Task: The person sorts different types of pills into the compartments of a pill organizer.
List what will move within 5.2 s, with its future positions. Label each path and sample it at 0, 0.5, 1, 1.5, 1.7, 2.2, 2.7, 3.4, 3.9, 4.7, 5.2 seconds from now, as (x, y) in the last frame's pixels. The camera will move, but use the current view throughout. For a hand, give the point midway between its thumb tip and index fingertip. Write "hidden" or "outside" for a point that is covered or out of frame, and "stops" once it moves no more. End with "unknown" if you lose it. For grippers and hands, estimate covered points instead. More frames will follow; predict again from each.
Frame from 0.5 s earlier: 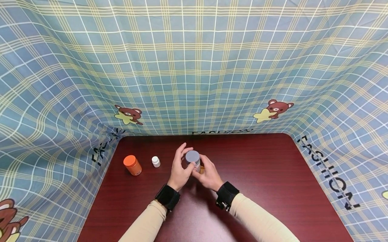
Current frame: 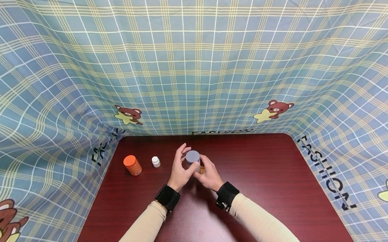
gray bottle cap with orange and white inside: (193, 157) (192, 157) (193, 157) (193, 154) (193, 155) (194, 154) (193, 154) (190, 155) (173, 149) (164, 166) (164, 169)
left hand: (192, 153) (191, 154) (192, 156) (192, 153) (192, 153) (193, 154) (189, 156) (188, 157) (174, 150) (163, 165) (164, 169)

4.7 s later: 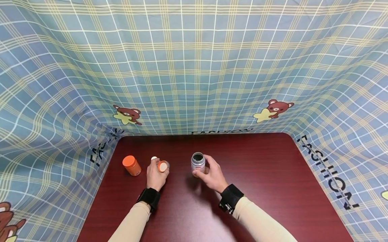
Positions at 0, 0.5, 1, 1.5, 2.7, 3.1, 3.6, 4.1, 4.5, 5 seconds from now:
gray pill bottle with white label: (198, 162) (199, 162) (200, 162) (200, 163) (210, 160) (213, 160) (214, 163) stops
left hand: (163, 165) (163, 169) (163, 169) (163, 169) (187, 166) (197, 173) (201, 178) (202, 180) stops
right hand: (196, 165) (198, 165) (198, 166) (198, 166) (210, 163) (213, 163) (215, 166) (215, 167) stops

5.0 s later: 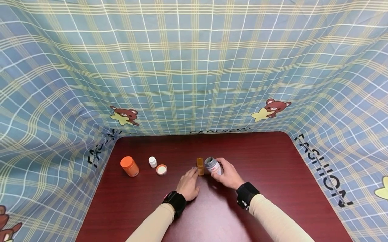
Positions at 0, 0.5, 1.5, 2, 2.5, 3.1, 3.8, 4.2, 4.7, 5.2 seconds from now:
gray pill bottle with white label: (213, 165) (213, 165) (210, 167) (208, 167) (206, 168) (204, 167) (201, 166) (200, 166) (204, 164) (208, 163)
right hand: (214, 168) (213, 168) (210, 169) (210, 169) (208, 169) (206, 167) (201, 168) (200, 167) (205, 167) (210, 165)

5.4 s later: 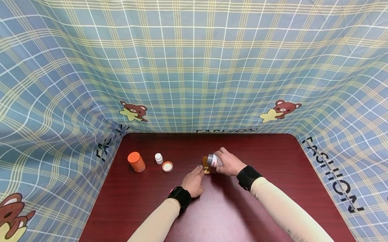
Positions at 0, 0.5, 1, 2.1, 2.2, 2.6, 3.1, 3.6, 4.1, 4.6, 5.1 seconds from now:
gray bottle cap with orange and white inside: (167, 167) (167, 167) (167, 167) (167, 167) (167, 167) (167, 167) (169, 167) (171, 168) (177, 160) (189, 151) (196, 148)
left hand: (202, 179) (202, 179) (202, 179) (202, 177) (202, 176) (186, 165) (174, 165) (172, 168) (179, 159) (191, 149) (197, 147)
right hand: (216, 163) (214, 158) (214, 157) (215, 156) (215, 156) (215, 157) (216, 158) (216, 159) (215, 159) (212, 160) (209, 161)

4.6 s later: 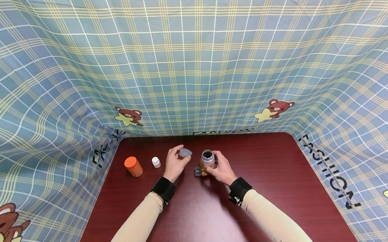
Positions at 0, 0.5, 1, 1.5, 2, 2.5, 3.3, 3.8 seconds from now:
gray pill bottle with white label: (208, 159) (205, 161) (204, 164) (201, 167) (202, 166) (196, 166) (202, 166) (201, 166)
gray bottle cap with orange and white inside: (185, 153) (191, 150) (200, 155) (197, 158) stops
left hand: (186, 151) (192, 149) (201, 155) (201, 156) (198, 156) stops
right hand: (208, 161) (205, 162) (203, 163) (201, 165) stops

